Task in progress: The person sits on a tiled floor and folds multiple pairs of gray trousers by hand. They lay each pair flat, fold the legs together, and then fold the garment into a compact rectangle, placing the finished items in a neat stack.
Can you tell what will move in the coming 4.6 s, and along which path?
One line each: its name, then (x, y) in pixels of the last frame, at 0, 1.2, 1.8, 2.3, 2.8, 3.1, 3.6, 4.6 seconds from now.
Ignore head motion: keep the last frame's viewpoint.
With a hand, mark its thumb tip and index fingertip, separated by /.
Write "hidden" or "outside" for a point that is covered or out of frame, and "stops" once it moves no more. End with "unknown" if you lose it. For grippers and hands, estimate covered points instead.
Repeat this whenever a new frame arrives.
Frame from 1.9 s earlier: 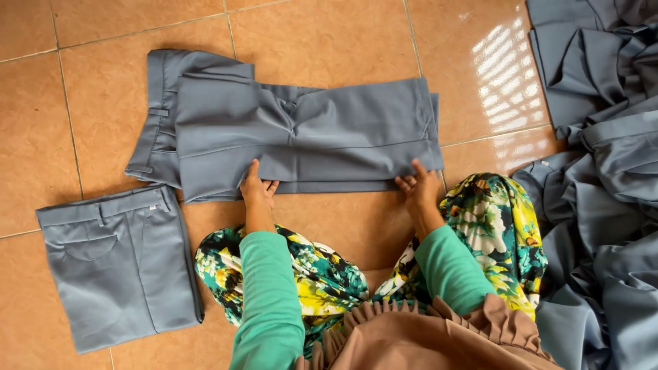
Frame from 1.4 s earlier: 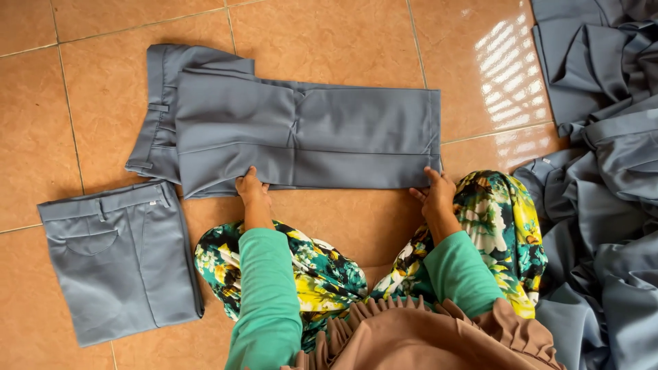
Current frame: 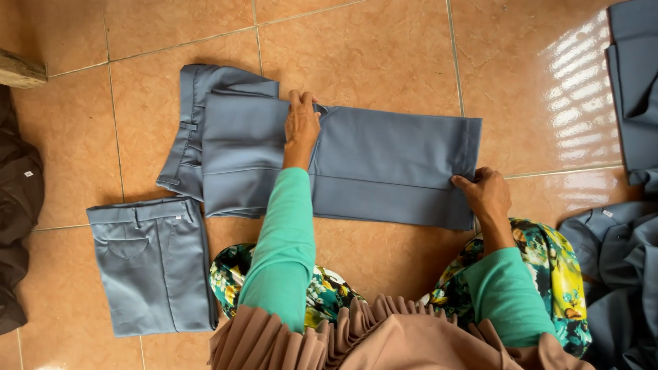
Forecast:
gray trousers: (327, 159) (381, 129) (371, 134) (372, 133) (371, 146) (403, 168) (377, 177) (383, 178)
left hand: (318, 114)/(314, 104) (419, 129)/(432, 134) (410, 146)/(405, 121) (405, 132)/(397, 109) (385, 195)/(374, 171) (406, 214)/(406, 197) (307, 170)/(311, 171) (358, 203)/(348, 180)
right hand: (454, 181)/(475, 181) (463, 103)/(475, 64) (431, 137)/(438, 115) (524, 108)/(547, 87) (511, 172)/(514, 164) (532, 190)/(531, 168) (357, 210)/(357, 184) (382, 197)/(379, 180)

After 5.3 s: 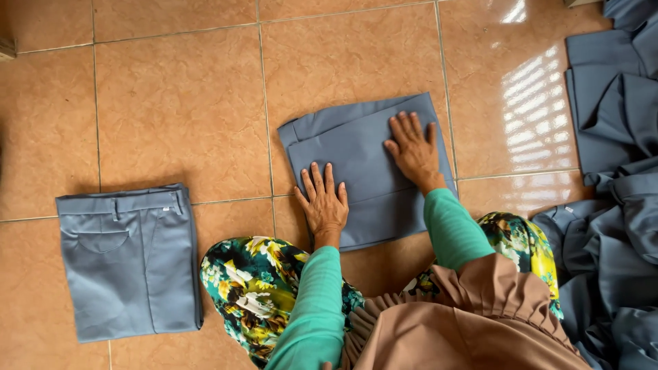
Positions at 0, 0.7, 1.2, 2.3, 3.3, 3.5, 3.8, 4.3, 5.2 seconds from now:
gray trousers: (366, 168) (369, 170) (375, 175) (368, 169) (291, 194) (166, 243) (19, 312) (102, 284) (225, 217)
left hand: (343, 185)/(329, 165) (338, 185)/(322, 167) (332, 206)/(309, 204) (377, 241)/(382, 270) (233, 263)/(227, 242) (114, 316)/(104, 296) (78, 359)/(41, 357) (150, 332)/(130, 346) (149, 273)/(111, 277)
right hand: (388, 140)/(395, 118) (411, 194)/(421, 169) (393, 239)/(408, 192) (389, 207)/(380, 204) (349, 153)/(361, 150) (212, 161)/(214, 129) (109, 206)/(120, 174) (184, 226)/(189, 200) (164, 249)/(141, 224)

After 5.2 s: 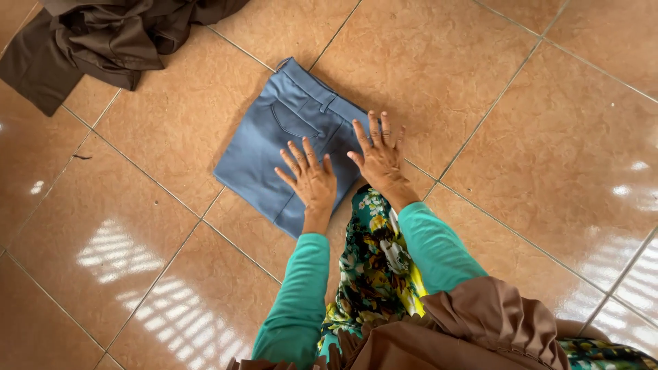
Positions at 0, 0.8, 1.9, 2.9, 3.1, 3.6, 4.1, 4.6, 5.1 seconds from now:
left hand: (324, 159)/(301, 139) (458, 165)/(444, 139) outside (593, 246)/(591, 225) (573, 241)/(564, 216) outside outside outside (614, 40)/(636, 39)
right hand: (350, 151)/(356, 120) (469, 179)/(496, 155) outside outside outside outside outside outside outside

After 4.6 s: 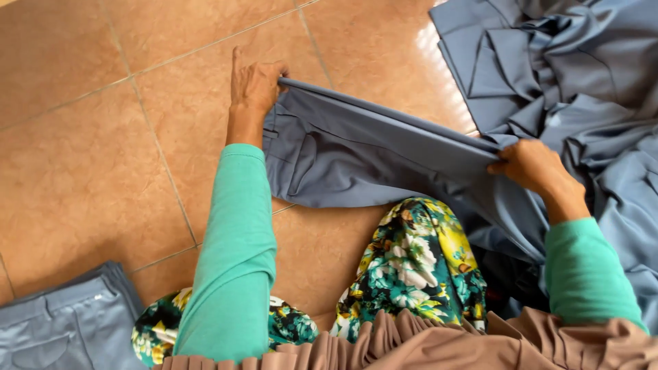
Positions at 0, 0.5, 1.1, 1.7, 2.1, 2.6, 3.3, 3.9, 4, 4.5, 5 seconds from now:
gray trousers: (411, 154) (283, 46) (243, 155) (212, 180) (145, 168) (209, 183) (216, 182) (219, 182) (220, 183) (236, 182) (260, 174)
left hand: (286, 87)/(284, 81) (79, 103)/(88, 88) (164, 232)/(162, 243) (180, 193)/(199, 184) (21, 201)/(37, 177) (180, 234)/(172, 246) (241, 227)/(240, 225) (244, 236)/(240, 236) (245, 237)/(241, 236) (271, 241)/(269, 209) (362, 192)/(369, 173)
right hand: (494, 169)/(499, 163) (415, 42)/(417, 48) (281, 188)/(278, 189) (309, 209)/(309, 209) (336, 101)/(316, 101) (393, 168)/(379, 176) (372, 174)/(381, 166) (367, 166)/(390, 154) (363, 168)/(388, 155) (381, 146)/(383, 136) (378, 127)/(385, 85)

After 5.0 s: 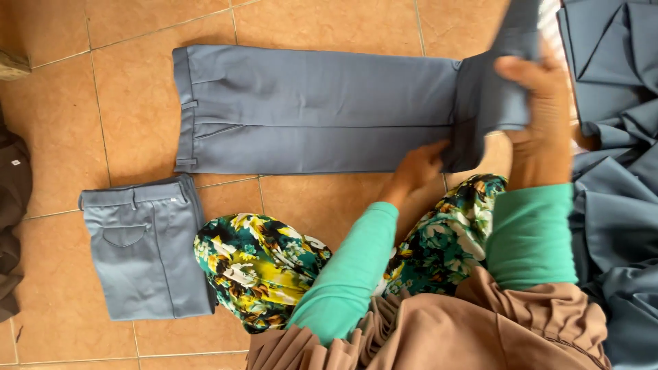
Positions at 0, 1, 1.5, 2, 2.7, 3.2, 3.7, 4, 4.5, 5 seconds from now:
gray trousers: (344, 111) (306, 118) (321, 142) (327, 145) (345, 147) (284, 184) (332, 142) (331, 139) (325, 179) (254, 187)
left hand: (434, 156)/(445, 139) (310, 159)/(306, 138) (386, 209)/(372, 182) (388, 231)/(390, 223) (315, 181)/(297, 179) (258, 212)/(248, 207) (354, 184)/(362, 204) (348, 195)/(347, 202) (332, 236)/(328, 233) (238, 247)/(235, 228)
right hand: (494, 67)/(512, 24) (429, 137)/(438, 123) (357, 130)/(363, 97) (357, 189)/(358, 160) (366, 219)/(376, 167) (358, 216)/(340, 187) (367, 185)/(370, 180) (366, 179)/(370, 175) (389, 138)/(399, 142) (293, 106)/(302, 90)

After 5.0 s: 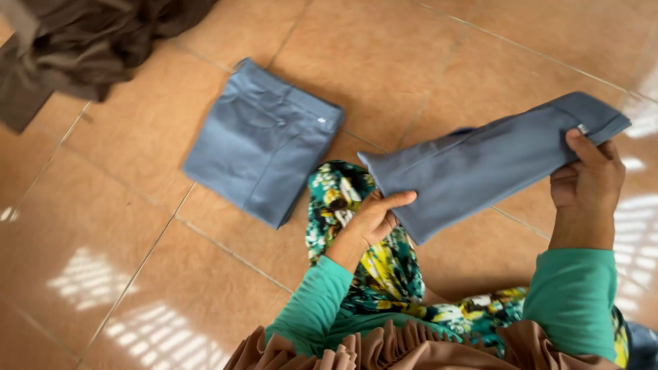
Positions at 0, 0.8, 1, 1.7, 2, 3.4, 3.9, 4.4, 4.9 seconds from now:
gray trousers: (493, 164) (256, 144) (257, 143) (257, 141) (257, 141) (257, 141) (257, 141) hidden hidden
left hand: (412, 196)/(409, 180) (254, 206)/(238, 199) (258, 204)/(241, 198) (286, 162)/(268, 144) (296, 154)/(278, 138) (491, 195)/(490, 175) (641, 336)/(652, 317) outside outside
right hand: (565, 132)/(580, 126) (318, 138)/(335, 126) (320, 129)/(333, 119) (298, 146)/(296, 114) (301, 148)/(303, 118) (516, 210)/(546, 198) outside outside outside

